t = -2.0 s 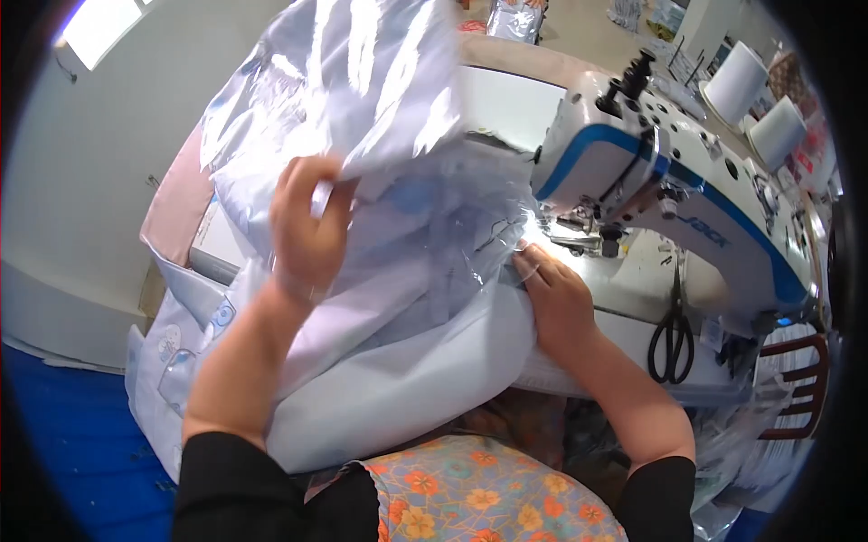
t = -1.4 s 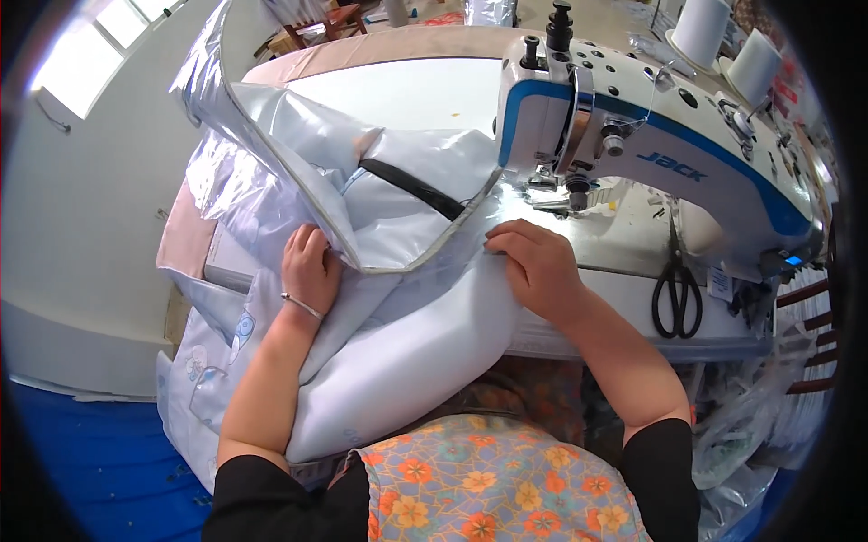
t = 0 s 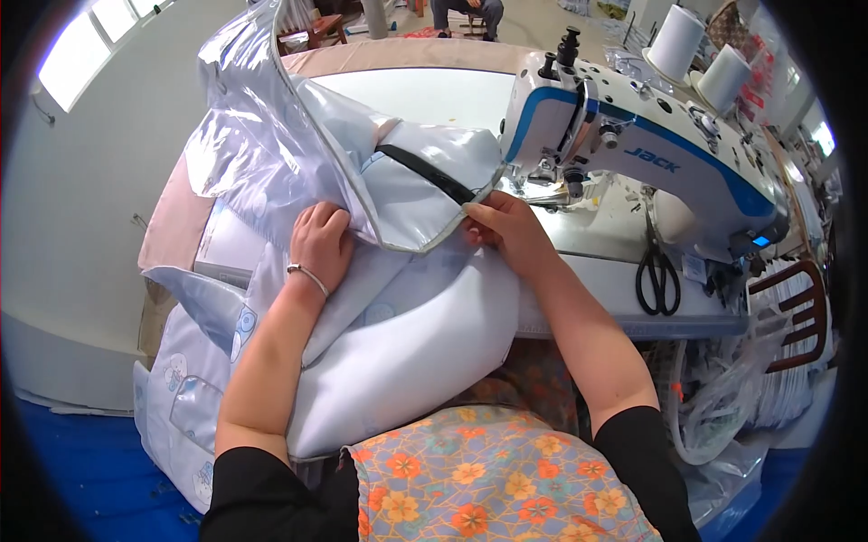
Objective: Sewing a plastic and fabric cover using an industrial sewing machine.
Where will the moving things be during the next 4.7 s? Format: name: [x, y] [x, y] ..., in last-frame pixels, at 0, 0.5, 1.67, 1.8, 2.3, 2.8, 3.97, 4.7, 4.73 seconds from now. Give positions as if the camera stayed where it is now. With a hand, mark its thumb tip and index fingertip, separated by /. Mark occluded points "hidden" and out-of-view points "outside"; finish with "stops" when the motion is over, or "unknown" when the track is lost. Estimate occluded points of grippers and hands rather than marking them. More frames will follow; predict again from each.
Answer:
pale lavender fabric and clear plastic cover: [359, 255] [364, 259] [370, 243] [372, 236] [389, 234] [392, 220] [390, 273] [385, 243] [383, 242]
left hand: [343, 235]/[341, 225] [341, 238]/[343, 225] [483, 285]/[496, 255] [485, 271]/[497, 248] [503, 266]/[503, 257] [509, 247]/[506, 240] [266, 150]/[275, 139] [280, 118]/[284, 109] [275, 118]/[280, 109]
right hand: [466, 207]/[461, 211] [455, 230]/[453, 225] [497, 266]/[491, 258] [507, 287]/[502, 269] [504, 304]/[497, 278] [513, 282]/[503, 263] [481, 298]/[472, 249] [475, 278]/[456, 240] [485, 275]/[464, 242]

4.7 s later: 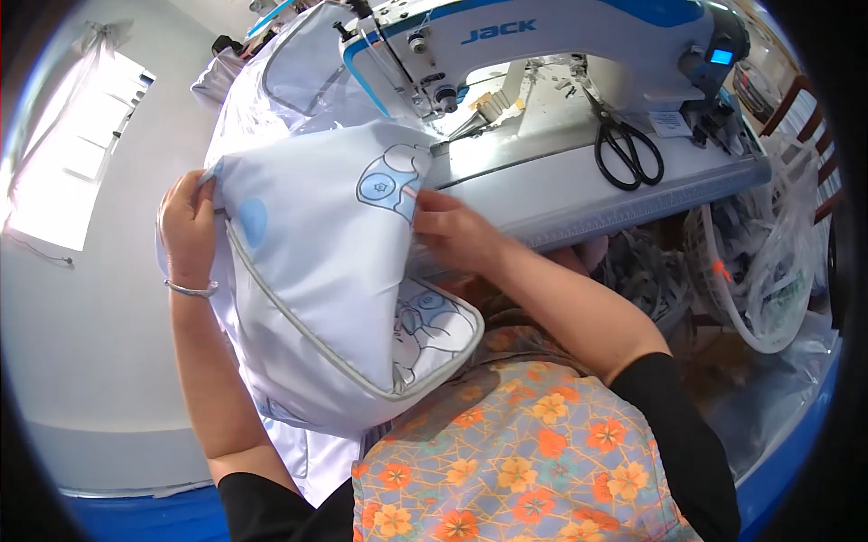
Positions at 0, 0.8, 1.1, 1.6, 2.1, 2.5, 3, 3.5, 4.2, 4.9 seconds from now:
pale lavender fabric and clear plastic cover: [315, 237] [367, 261] [374, 260] [356, 235] [360, 234] [368, 242] [376, 240] [379, 239] [375, 237] [379, 229]
left hand: [207, 189]/[209, 181] [394, 185]/[391, 162] [433, 191]/[437, 184] [441, 204]/[447, 179] [439, 173]/[439, 172] [439, 178]/[438, 177] [416, 160]/[418, 152] [430, 166]/[430, 162] [407, 150]/[408, 142] [421, 163]/[425, 159]
right hand: [405, 226]/[388, 207] [479, 207]/[466, 174] [478, 217]/[464, 206] [475, 227]/[460, 215] [464, 190]/[452, 180] [479, 199]/[465, 188] [466, 185]/[453, 175] [476, 185]/[460, 175] [475, 176]/[458, 167] [464, 181]/[453, 168]

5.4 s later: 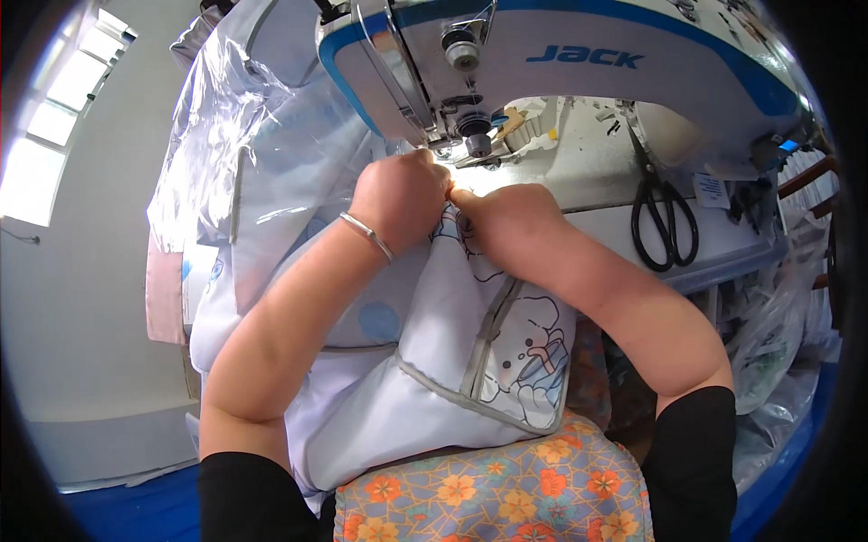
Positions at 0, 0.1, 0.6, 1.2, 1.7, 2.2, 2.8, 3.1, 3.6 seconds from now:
pale lavender fabric and clear plastic cover: [346, 257] [349, 255] [352, 253] [341, 246] [341, 243] [325, 268] [328, 206] [328, 222] [280, 240]
left hand: [435, 189]/[429, 191] [436, 195]/[432, 195] [432, 190]/[433, 189] [438, 207]/[436, 203] [442, 203]/[446, 195] [270, 309]/[247, 285] [264, 130]/[263, 115] [280, 353]/[261, 282] [192, 250]/[190, 233]
right hand: [475, 223]/[453, 197] [476, 223]/[460, 202] [473, 211]/[459, 191] [459, 236]/[464, 213] [465, 215]/[467, 212] [471, 201]/[459, 185] [469, 399]/[432, 374] [451, 389]/[430, 364] [332, 429]/[326, 412]

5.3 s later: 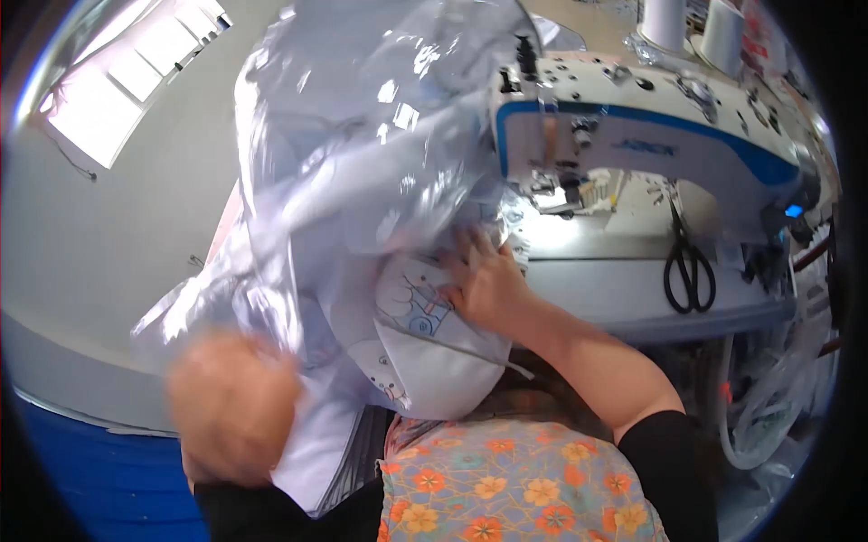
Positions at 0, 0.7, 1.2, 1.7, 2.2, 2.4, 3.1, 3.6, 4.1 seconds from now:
pale lavender fabric and clear plastic cover: [366, 230] [366, 262] [377, 245] [396, 255] [406, 266] [404, 263] [407, 254] [399, 241] [393, 241]
left hand: [268, 340]/[265, 330] [552, 305]/[533, 274] [515, 243]/[509, 236] [517, 260]/[516, 252] [528, 277]/[529, 261] [532, 276]/[531, 262] [533, 269]/[537, 262] [407, 318]/[384, 281] [399, 256]/[387, 213]
right hand: [453, 287]/[452, 254] [484, 338]/[479, 349] [478, 258]/[475, 238] [514, 358]/[487, 331] [554, 339]/[531, 326] [557, 338]/[532, 323] [538, 327]/[523, 315] [543, 355]/[506, 341] [476, 352]/[449, 318]

